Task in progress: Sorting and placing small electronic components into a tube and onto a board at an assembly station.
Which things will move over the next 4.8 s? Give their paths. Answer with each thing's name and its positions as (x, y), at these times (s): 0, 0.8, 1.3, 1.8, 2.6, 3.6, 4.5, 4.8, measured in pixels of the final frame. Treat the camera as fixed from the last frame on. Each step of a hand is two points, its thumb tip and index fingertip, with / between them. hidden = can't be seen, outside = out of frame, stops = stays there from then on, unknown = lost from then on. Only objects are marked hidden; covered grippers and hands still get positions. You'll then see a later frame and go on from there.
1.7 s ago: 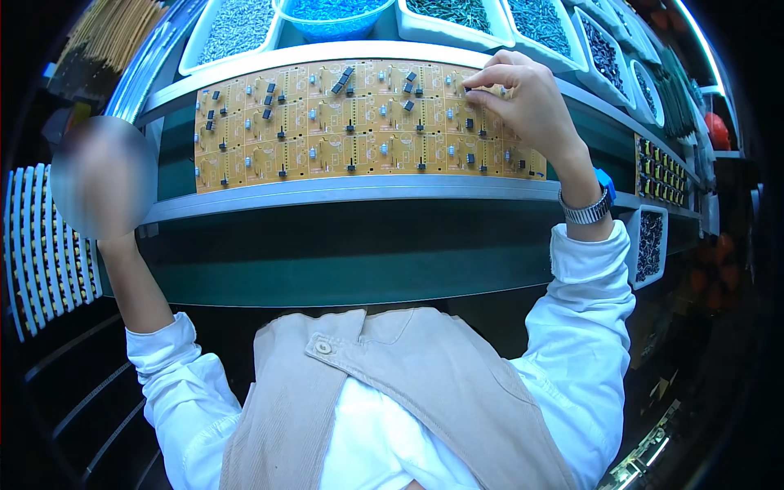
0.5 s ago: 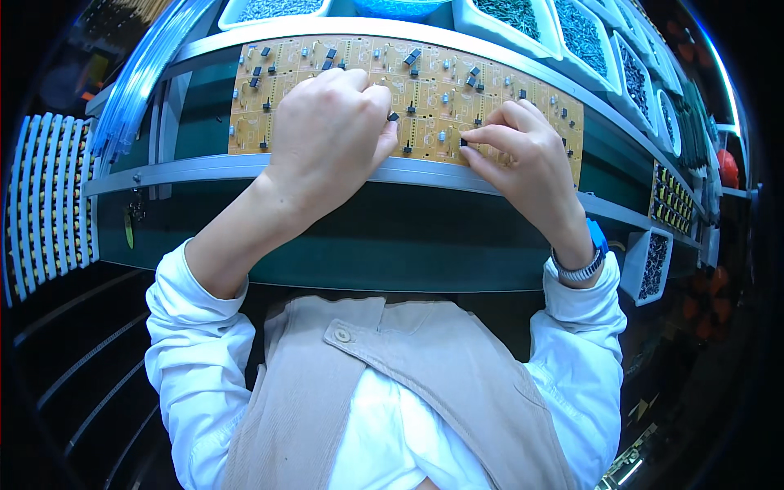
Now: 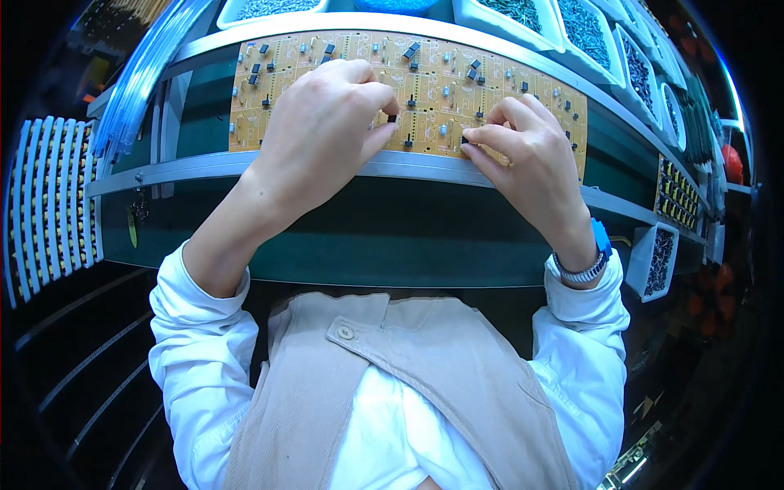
left hand: (390, 121)/(384, 111) (394, 100)/(384, 95) (405, 53)/(390, 50) (396, 89)/(379, 87) (388, 91)/(385, 84) (221, 133)/(220, 118) (191, 159)/(191, 147) (84, 145)/(89, 135)
right hand: (470, 147)/(481, 141) (475, 83)/(488, 76) (469, 107)/(480, 100) (482, 100)/(489, 92) (474, 69)/(480, 64) (411, 58)/(418, 48) (479, 106)/(477, 78) (523, 115)/(519, 91)

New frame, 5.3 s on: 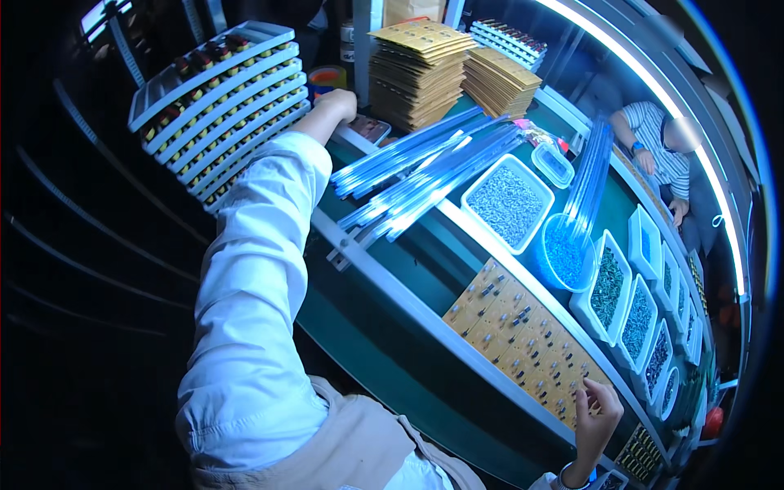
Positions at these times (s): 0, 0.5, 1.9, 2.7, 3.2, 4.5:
left hand: (345, 116)/(347, 106) (330, 122)/(337, 103) (317, 134)/(348, 106) (321, 138)/(351, 106) (343, 144)/(359, 107) (390, 127)/(400, 110)
right hand: (581, 392)/(586, 384) (586, 395)/(591, 389) (586, 395)/(590, 387) (584, 392)/(588, 383) (586, 397)/(592, 387) (516, 331)/(523, 327)

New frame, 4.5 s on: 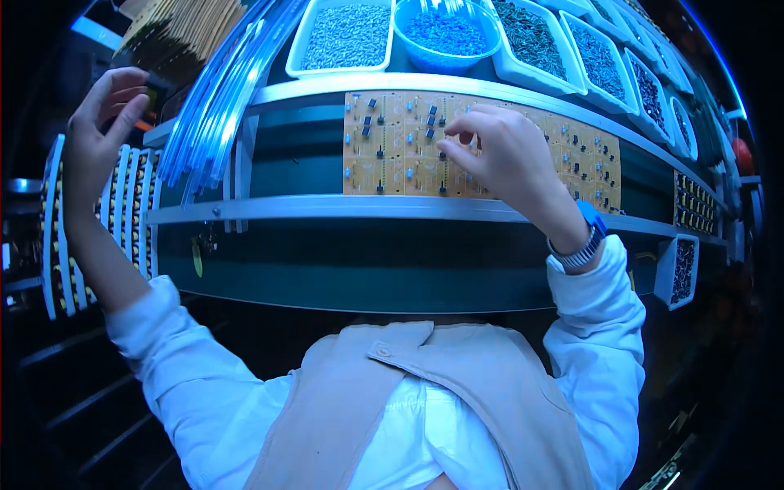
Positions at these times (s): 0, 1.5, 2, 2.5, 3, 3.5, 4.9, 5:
left hand: (150, 104)/(150, 81) (377, 179)/(370, 170) (373, 181)/(365, 173) (367, 122)/(364, 111) (359, 123)/(357, 115) (368, 139)/(361, 127) (357, 110)/(351, 95) (346, 122)/(339, 105)
right hand: (449, 146)/(454, 136) (460, 191)/(465, 168) unknown

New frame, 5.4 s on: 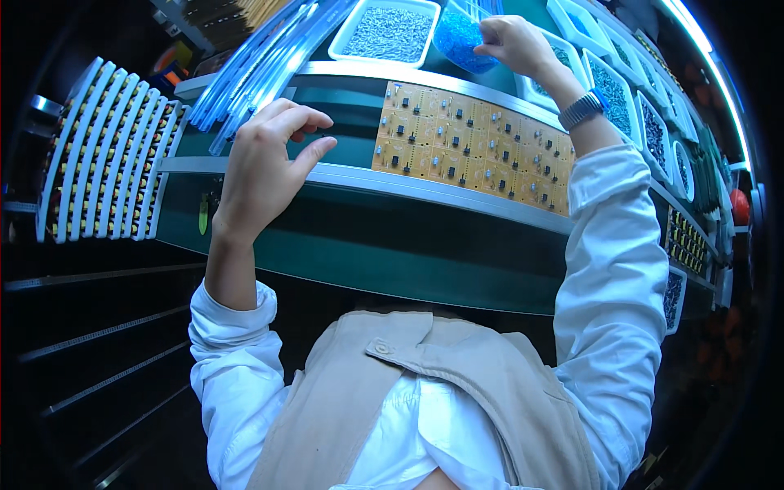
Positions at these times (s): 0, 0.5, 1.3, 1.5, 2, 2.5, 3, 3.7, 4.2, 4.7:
clear round bowl of blue components: (470, 36) (444, 242) (440, 268) stops
left hand: (325, 142)/(322, 129) (330, 133)/(326, 110) (415, 271)/(416, 269) (422, 276)/(422, 274) (410, 158)/(418, 154) (410, 80)/(405, 71) (422, 233)/(423, 214) (444, 268)/(445, 264) (442, 238)/(444, 234) (458, 89)/(452, 81)
right hand: (479, 50)/(490, 43) (531, 271)/(542, 273) (454, 275)/(463, 259) (453, 274)/(461, 259) (438, 276)/(438, 260) (431, 275)/(422, 265) (469, 155)/(450, 147) (432, 80)/(415, 58) (417, 80)/(399, 63) (438, 278)/(435, 268)

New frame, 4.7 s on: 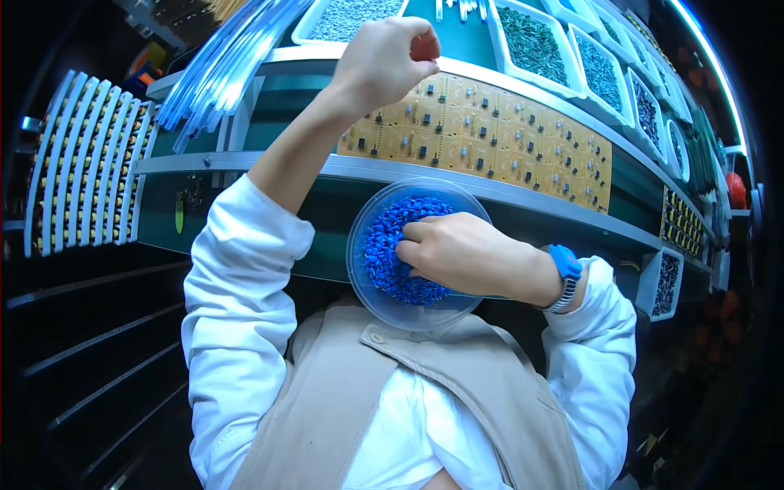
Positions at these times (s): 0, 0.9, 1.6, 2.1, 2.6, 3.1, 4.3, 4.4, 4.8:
left hand: (434, 65)/(428, 57) (439, 85)/(423, 61) (427, 257)/(430, 256) (449, 118)/(458, 115) (484, 74)/(487, 66) (470, 71)/(463, 50) (438, 186)/(449, 179) (448, 153)/(456, 142) (482, 103)/(483, 88)
right hand: (420, 263)/(417, 253) (460, 148)/(448, 131) (459, 73)/(448, 45) (437, 250)/(430, 239) (407, 253)/(402, 241) (458, 187)/(447, 179) (511, 94)/(498, 76) (496, 158)/(485, 143) (411, 264)/(409, 254)

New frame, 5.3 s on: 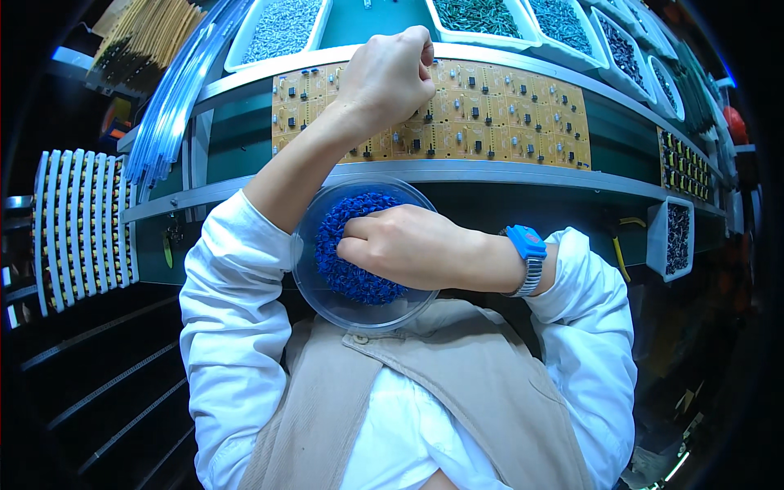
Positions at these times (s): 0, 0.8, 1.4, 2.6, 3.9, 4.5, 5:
left hand: (421, 77)/(420, 64) (385, 256)/(383, 249) (376, 228)/(381, 231) (366, 81)/(360, 75) (381, 259)/(380, 248) (373, 255)/(378, 246) (300, 113)/(305, 107)
right hand: (368, 259)/(360, 249) (454, 84)/(441, 61) (441, 100)/(421, 78) (377, 251)/(355, 242) (390, 83)/(394, 77) (379, 84)/(381, 82) (373, 256)/(375, 243)

